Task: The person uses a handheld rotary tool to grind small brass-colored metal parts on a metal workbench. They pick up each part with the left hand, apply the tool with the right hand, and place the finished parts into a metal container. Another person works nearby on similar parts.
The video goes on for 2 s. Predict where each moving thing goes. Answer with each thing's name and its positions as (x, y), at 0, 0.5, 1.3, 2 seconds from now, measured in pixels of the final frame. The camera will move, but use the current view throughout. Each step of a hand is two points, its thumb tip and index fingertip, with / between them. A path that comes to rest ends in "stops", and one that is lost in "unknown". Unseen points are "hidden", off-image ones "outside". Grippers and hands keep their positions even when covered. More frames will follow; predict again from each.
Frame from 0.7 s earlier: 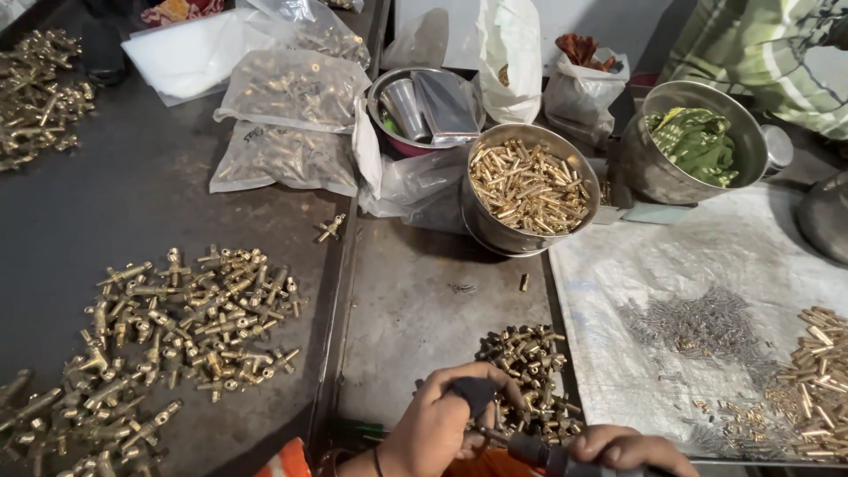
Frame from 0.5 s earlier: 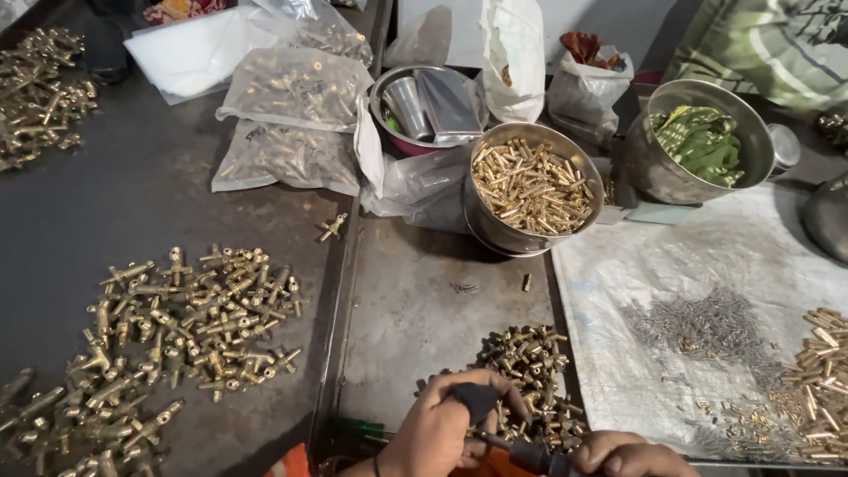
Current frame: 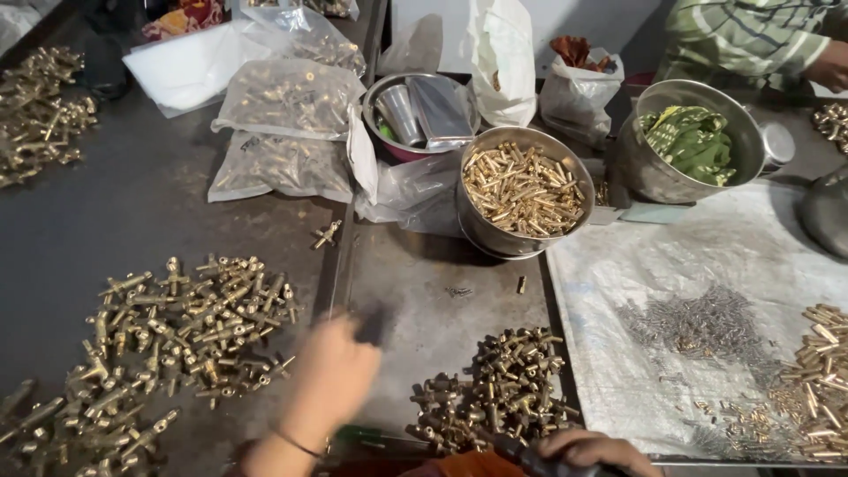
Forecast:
handheld rotary tool: (549, 464) (555, 459) (566, 450) (556, 445)
small brass valve part: hidden hidden (433, 377) (457, 393)
left hand: (367, 351)/(363, 333) (436, 390)/(456, 371) (444, 350)/(451, 331) (459, 353)/(480, 383)
right hand: (609, 474)/(577, 457) (550, 476)/(539, 475) (628, 464)/(589, 441) (625, 447)/(590, 426)

